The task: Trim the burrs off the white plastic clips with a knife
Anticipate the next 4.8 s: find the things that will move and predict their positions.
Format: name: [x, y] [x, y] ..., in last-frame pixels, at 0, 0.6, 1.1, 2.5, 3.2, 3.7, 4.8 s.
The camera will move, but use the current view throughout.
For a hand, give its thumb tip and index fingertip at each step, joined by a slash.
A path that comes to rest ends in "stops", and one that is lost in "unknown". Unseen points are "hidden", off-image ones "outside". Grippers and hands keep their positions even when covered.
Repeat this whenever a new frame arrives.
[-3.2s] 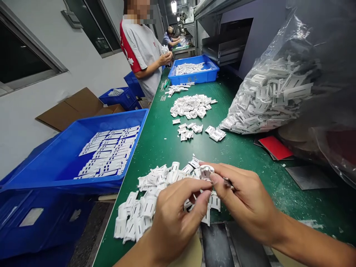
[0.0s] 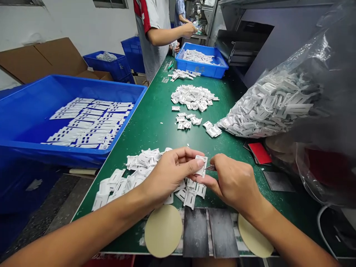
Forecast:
small metal trimming knife: [211, 168] [210, 174] [227, 169] [211, 173] [230, 161] hidden [218, 188]
white plastic clip: [201, 165] [200, 164] [207, 162] [203, 173] hidden hidden hidden
white plastic clip: hidden hidden hidden hidden hidden [189, 126] [200, 163]
left hand: [208, 160]/[206, 158] [207, 158]/[205, 158] [208, 160]/[212, 151] [209, 161]/[210, 162] [189, 162]/[196, 158] [185, 158]/[190, 163] [192, 162]/[188, 173]
right hand: [197, 180]/[212, 172] [199, 178]/[215, 180] [209, 167]/[207, 180] [201, 178]/[217, 176] [210, 160]/[216, 156] [186, 130]/[189, 125] [206, 173]/[205, 175]

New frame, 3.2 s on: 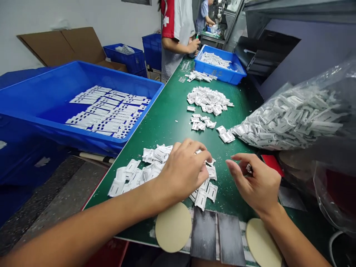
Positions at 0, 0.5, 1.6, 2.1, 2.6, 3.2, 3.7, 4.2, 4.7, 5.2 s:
small metal trimming knife: [249, 169] hidden [237, 194] [267, 185] [245, 183] [228, 178] [225, 177] [227, 178] [234, 190] [236, 184]
white plastic clip: hidden [204, 128] [218, 167] [245, 164] [213, 158] [217, 172] [216, 171] [217, 171] [214, 167] [220, 174]
left hand: [206, 164]/[212, 162] [204, 160]/[206, 165] [213, 165]/[206, 174] [208, 216]/[187, 217] [219, 152]/[218, 151] [225, 168]/[223, 163] [223, 167]/[223, 162] [222, 166]/[224, 161] [220, 162]/[219, 158] [229, 165]/[233, 164]
right hand: [228, 165]/[233, 162] [200, 131]/[204, 127] [227, 177]/[225, 179] [256, 170]/[254, 177] [226, 182]/[226, 167] [219, 189]/[230, 179] [215, 184]/[230, 181] [217, 185]/[233, 182] [223, 195]/[232, 190] [228, 180]/[222, 181]

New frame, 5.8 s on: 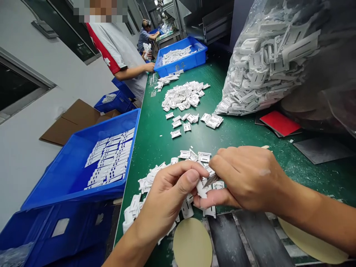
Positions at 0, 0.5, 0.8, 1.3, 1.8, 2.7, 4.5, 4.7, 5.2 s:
small metal trimming knife: [211, 179] [213, 185] [214, 188] [227, 176] [195, 143] [234, 175] [234, 188] [228, 196] [210, 170]
white plastic clip: [202, 188] [201, 188] [201, 187] hidden hidden [169, 149] stops
white plastic clip: hidden hidden hidden hidden hidden [195, 164] [208, 161] [199, 169] [189, 171]
left hand: [197, 168]/[208, 176] [198, 168]/[207, 177] [195, 167]/[205, 175] [182, 158]/[188, 168] [163, 151]/[173, 156] [186, 162]/[190, 158] [147, 181]/[175, 184] [193, 169]/[193, 156] [189, 164]/[190, 157]
right hand: [200, 206]/[218, 178] [199, 205]/[224, 182] [198, 206]/[225, 184] [204, 180]/[216, 168] [193, 143]/[193, 135] [201, 179]/[204, 163] [213, 167]/[216, 178] [205, 180]/[209, 182] [200, 187]/[209, 170]

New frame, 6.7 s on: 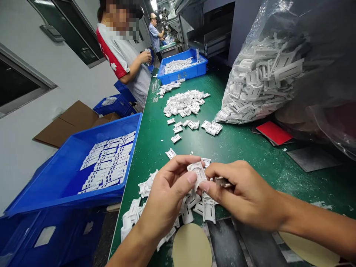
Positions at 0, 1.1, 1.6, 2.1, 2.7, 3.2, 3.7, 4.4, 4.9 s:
small metal trimming knife: [222, 182] [212, 185] [213, 192] [229, 191] [185, 144] [193, 144] [203, 145] [228, 185] [246, 198]
white plastic clip: [197, 174] [203, 191] [202, 190] [202, 171] hidden hidden hidden hidden hidden
white plastic clip: [176, 138] [176, 138] [176, 138] [176, 138] [176, 138] [177, 132] [186, 138] [205, 166] [218, 176]
left hand: [197, 170]/[199, 161] [201, 170]/[204, 179] [199, 169]/[203, 178] [182, 157]/[193, 154] [124, 155]/[133, 148] [124, 155]/[136, 148] [152, 148]/[160, 138] [200, 172]/[204, 168] [171, 168]/[175, 189]
right hand: [203, 188]/[214, 195] [201, 209]/[220, 185] [200, 207]/[224, 190] [211, 176]/[207, 173] [184, 146]/[174, 141] [178, 141]/[177, 134] [196, 146]/[186, 145] [212, 177]/[210, 179] [220, 177]/[219, 187]

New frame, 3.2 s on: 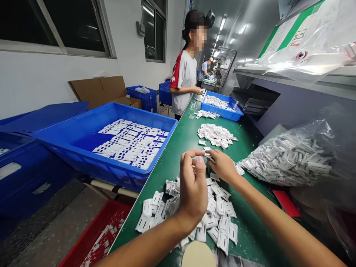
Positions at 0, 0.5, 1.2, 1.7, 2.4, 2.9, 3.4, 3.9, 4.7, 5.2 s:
small metal trimming knife: [227, 174] [241, 181] [260, 224] [282, 241] [268, 220] [251, 207] [247, 210] [248, 214] [263, 213] [252, 215]
white plastic clip: [207, 154] [227, 167] [244, 199] [260, 213] [249, 199] [241, 203] [243, 209] [242, 208] [246, 203] [248, 214]
left hand: [199, 157]/[204, 155] [212, 162]/[215, 157] [243, 201]/[244, 200] [229, 186]/[227, 204] [251, 198]/[248, 191] [245, 195]/[242, 192] [247, 201]/[244, 197] [247, 200]/[242, 196] [249, 196]/[248, 191] [247, 199]/[250, 204]
right hand: [206, 162]/[206, 156] [232, 178]/[224, 172] [247, 211]/[244, 211] [264, 214]/[259, 221] [255, 207]/[245, 216] [249, 217]/[244, 208] [243, 222]/[249, 217] [243, 222]/[249, 220] [251, 207]/[244, 222] [252, 229]/[249, 216]

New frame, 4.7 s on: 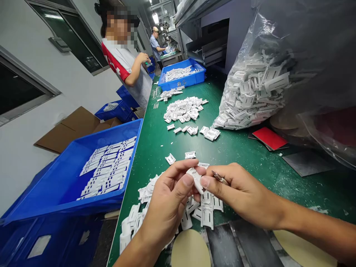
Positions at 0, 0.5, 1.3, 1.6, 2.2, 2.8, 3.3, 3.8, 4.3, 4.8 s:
small metal trimming knife: [219, 178] [209, 187] [210, 188] [211, 192] [222, 173] [222, 134] [209, 151] [214, 170] [216, 171] [207, 196]
white plastic clip: [196, 179] [201, 190] [201, 192] [201, 192] hidden hidden hidden hidden hidden hidden
white plastic clip: hidden hidden hidden hidden hidden hidden [191, 155] [187, 166] [195, 159] [192, 175]
left hand: [193, 171]/[197, 163] [197, 174]/[203, 176] [198, 175]/[204, 179] [198, 175]/[204, 179] [178, 162]/[183, 171] [169, 160]/[177, 170] [172, 161]/[178, 153] [192, 167]/[188, 167] [197, 176]/[192, 158] [187, 179]/[188, 190]
right hand: [200, 182]/[202, 200] [201, 209]/[213, 187] [199, 206]/[219, 189] [200, 207]/[220, 192] [209, 168]/[220, 173] [189, 138]/[192, 131] [193, 153]/[202, 163] [193, 171]/[188, 165] [200, 170]/[194, 168] [198, 181]/[194, 179]

